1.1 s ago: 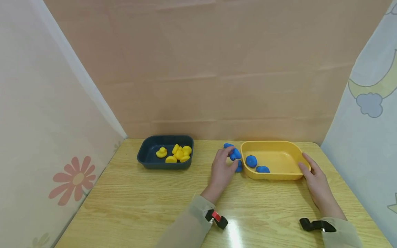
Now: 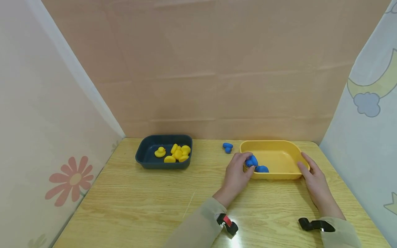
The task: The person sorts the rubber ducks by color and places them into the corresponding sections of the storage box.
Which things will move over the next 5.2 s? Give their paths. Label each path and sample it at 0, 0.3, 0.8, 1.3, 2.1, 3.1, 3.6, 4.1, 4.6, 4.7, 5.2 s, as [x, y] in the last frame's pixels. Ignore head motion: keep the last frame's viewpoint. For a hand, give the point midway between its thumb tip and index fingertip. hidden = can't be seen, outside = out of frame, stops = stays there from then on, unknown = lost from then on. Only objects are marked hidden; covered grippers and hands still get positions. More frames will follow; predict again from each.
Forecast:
blue rubber duck: [237, 165] [237, 165] [237, 165] [237, 165] [236, 165] [236, 165] [236, 165] [236, 164] [235, 161] [235, 160] [236, 156]
left hand: [258, 162] [259, 163] [255, 161] [248, 159] [244, 162] [242, 166] [242, 166] [241, 165] [240, 161] [240, 160] [241, 156]

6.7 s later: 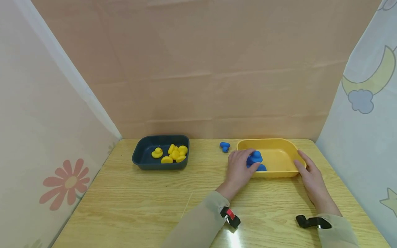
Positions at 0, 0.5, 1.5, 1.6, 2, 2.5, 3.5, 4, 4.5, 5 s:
left hand: [263, 157] [257, 155] [233, 144] [232, 144] [230, 146] [231, 147] [230, 146] [229, 146] [228, 145] [234, 143]

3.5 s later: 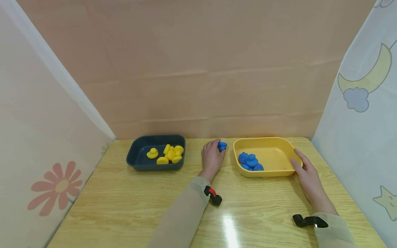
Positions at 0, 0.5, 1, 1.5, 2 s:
blue rubber duck: [222, 146] [222, 146] [222, 144] [227, 142] [238, 145]
left hand: [226, 146] [226, 145] [225, 145] [230, 143] [242, 145]

